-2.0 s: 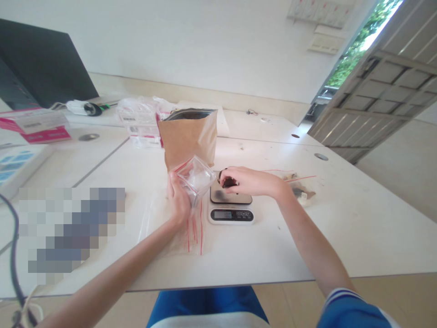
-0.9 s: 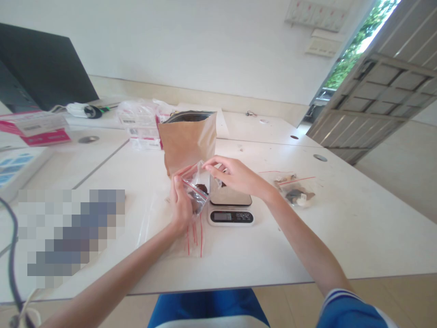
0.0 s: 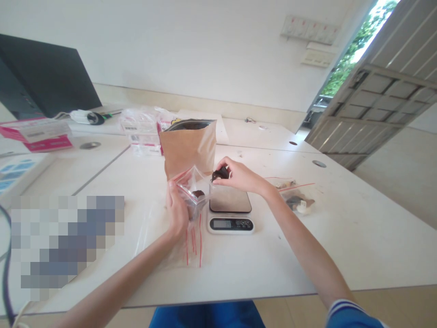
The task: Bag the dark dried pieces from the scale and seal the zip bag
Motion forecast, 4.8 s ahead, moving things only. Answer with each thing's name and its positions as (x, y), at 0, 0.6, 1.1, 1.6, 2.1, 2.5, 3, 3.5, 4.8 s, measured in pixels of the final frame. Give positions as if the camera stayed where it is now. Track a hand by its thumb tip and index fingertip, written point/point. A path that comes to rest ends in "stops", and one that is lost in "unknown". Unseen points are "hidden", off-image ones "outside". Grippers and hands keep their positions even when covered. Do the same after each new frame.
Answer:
clear zip bag with red seal: (195, 193) (193, 195) (194, 193) (221, 222) (222, 235) (218, 240) (218, 242) (218, 243) (220, 237)
clump of dark dried pieces: (221, 173) (196, 191) hidden hidden hidden hidden hidden hidden hidden
right hand: (215, 184)/(216, 172) (195, 183)/(194, 171) (214, 195)/(211, 187) (239, 205)/(223, 211) (260, 213)/(244, 224) (250, 219)/(239, 224) (254, 219)/(245, 224) (255, 219)/(246, 224) (241, 223)/(240, 221)

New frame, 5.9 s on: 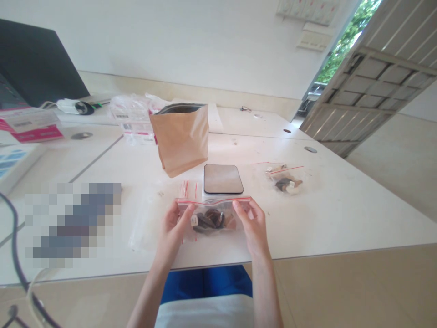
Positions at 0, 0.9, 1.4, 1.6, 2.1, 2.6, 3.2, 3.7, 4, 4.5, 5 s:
clear zip bag with red seal: (213, 217) (213, 220) (212, 221) (212, 222) (213, 222) (212, 223) (207, 219) (213, 218) (211, 221) (247, 215) (294, 193)
left hand: (195, 203)/(195, 203) (199, 207)/(198, 211) (202, 211)/(203, 210) (204, 210)/(205, 212) (205, 210)/(205, 213) (207, 212)/(208, 216) (206, 209)/(207, 212) (209, 207)/(211, 209) (207, 206)/(207, 208) (187, 199)/(197, 194) (187, 190)/(188, 188)
right hand: (234, 201)/(232, 202) (229, 206)/(230, 211) (227, 210)/(224, 208) (221, 212)/(220, 213) (222, 211)/(222, 216) (216, 215)/(214, 215) (210, 211)/(211, 216) (218, 207)/(219, 214) (219, 211)/(219, 216) (274, 197)/(265, 201) (304, 175)/(319, 170)

